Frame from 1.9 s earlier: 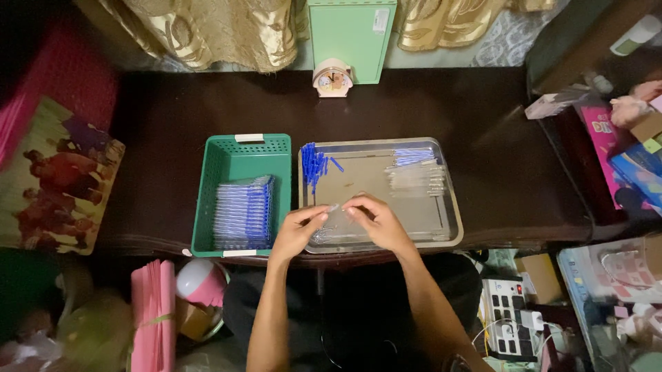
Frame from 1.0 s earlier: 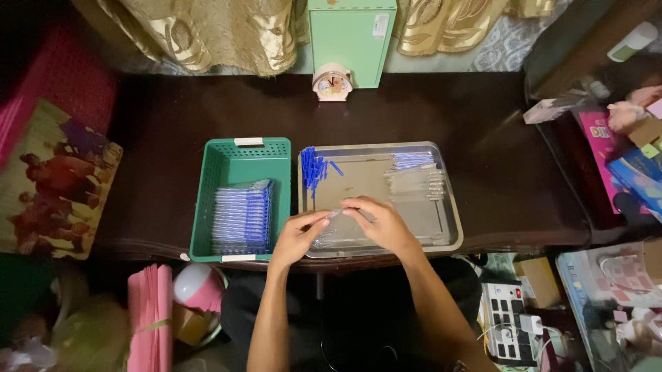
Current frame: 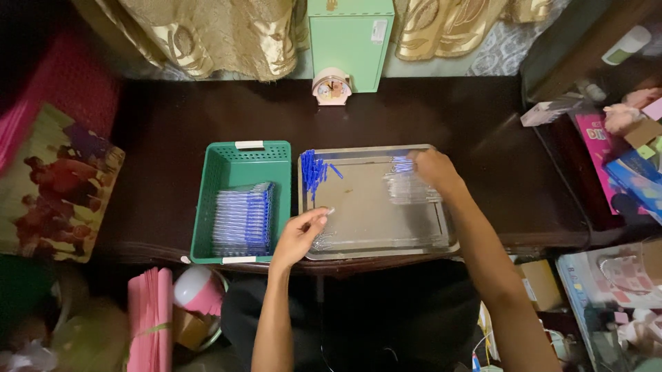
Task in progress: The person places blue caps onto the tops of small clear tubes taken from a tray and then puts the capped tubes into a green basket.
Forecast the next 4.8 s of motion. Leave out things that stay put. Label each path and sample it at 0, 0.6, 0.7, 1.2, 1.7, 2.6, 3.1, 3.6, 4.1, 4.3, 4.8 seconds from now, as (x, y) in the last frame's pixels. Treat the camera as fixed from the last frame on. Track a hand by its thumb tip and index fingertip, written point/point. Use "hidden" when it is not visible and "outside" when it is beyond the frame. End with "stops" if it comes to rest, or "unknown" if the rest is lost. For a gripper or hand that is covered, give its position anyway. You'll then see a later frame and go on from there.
thin blue ink refill: hidden hidden hidden hidden (382, 161) (353, 209) (337, 215) hidden hidden hidden hidden
right hand: (413, 167)/(412, 167) (409, 161)/(412, 161) (408, 160)/(410, 162) (409, 159)/(413, 160) (396, 169)/(394, 164) (362, 214)/(358, 211) (356, 211)/(345, 198) (345, 185)/(342, 172) (333, 176)/(334, 169) stops

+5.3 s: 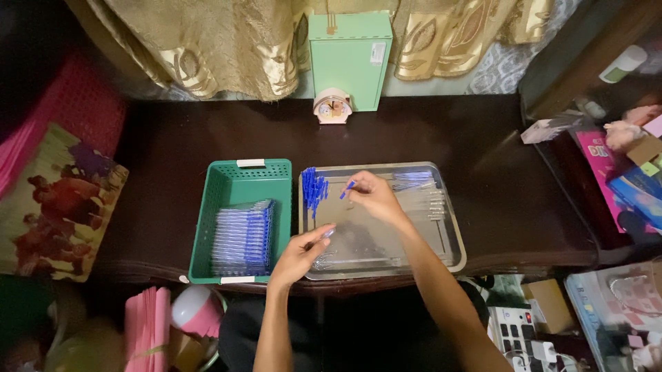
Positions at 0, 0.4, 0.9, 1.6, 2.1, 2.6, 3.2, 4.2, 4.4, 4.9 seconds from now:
clear plastic pen tube: (324, 237) (323, 234) (324, 234) (325, 234) (323, 235) (323, 235) (268, 229) (243, 209) stops
blue pen cap: (348, 189) (354, 205) (345, 218) (339, 224) (331, 233) (339, 230) (285, 227) (260, 206) stops
left hand: (326, 245)/(332, 227) (327, 242)/(332, 224) (327, 242)/(331, 226) (330, 242)/(335, 226) (329, 241)/(334, 222) (331, 241)/(328, 236) (259, 245)/(269, 232) (233, 226)/(237, 229) (231, 232)/(238, 229) (235, 235)/(243, 232)
right hand: (347, 196)/(345, 185) (353, 211)/(355, 194) (341, 222)/(343, 208) (342, 226)/(342, 207) (341, 231)/(332, 216) (354, 226)/(345, 218) (362, 243)/(355, 224) (410, 235)/(403, 221) (414, 236)/(409, 222) (416, 239)/(410, 229)

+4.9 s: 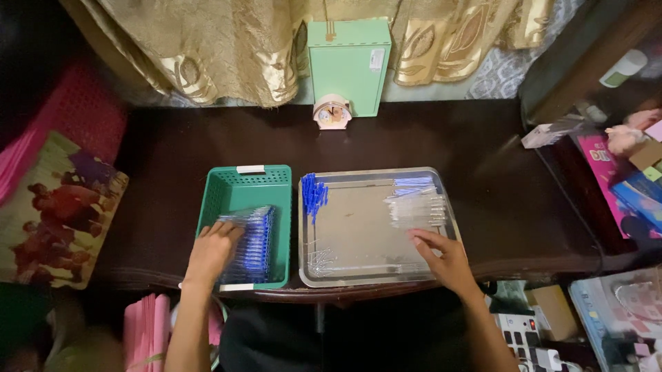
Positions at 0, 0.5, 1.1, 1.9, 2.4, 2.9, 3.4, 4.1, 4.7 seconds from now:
left hand: (235, 239)/(243, 236) (235, 235)/(241, 234) (240, 236)/(240, 234) (244, 242)/(245, 239) (240, 233)/(240, 235) (235, 235)/(241, 233) (232, 236)/(238, 234) (245, 239)/(260, 230) (265, 231)/(276, 220)
right hand: (415, 242)/(410, 232) (418, 244)/(410, 237) (418, 244)/(411, 237) (421, 245)/(415, 240) (421, 246)/(415, 241) (423, 247)/(417, 241) (424, 247)/(417, 243) (429, 248)/(423, 242) (434, 245)/(429, 239)

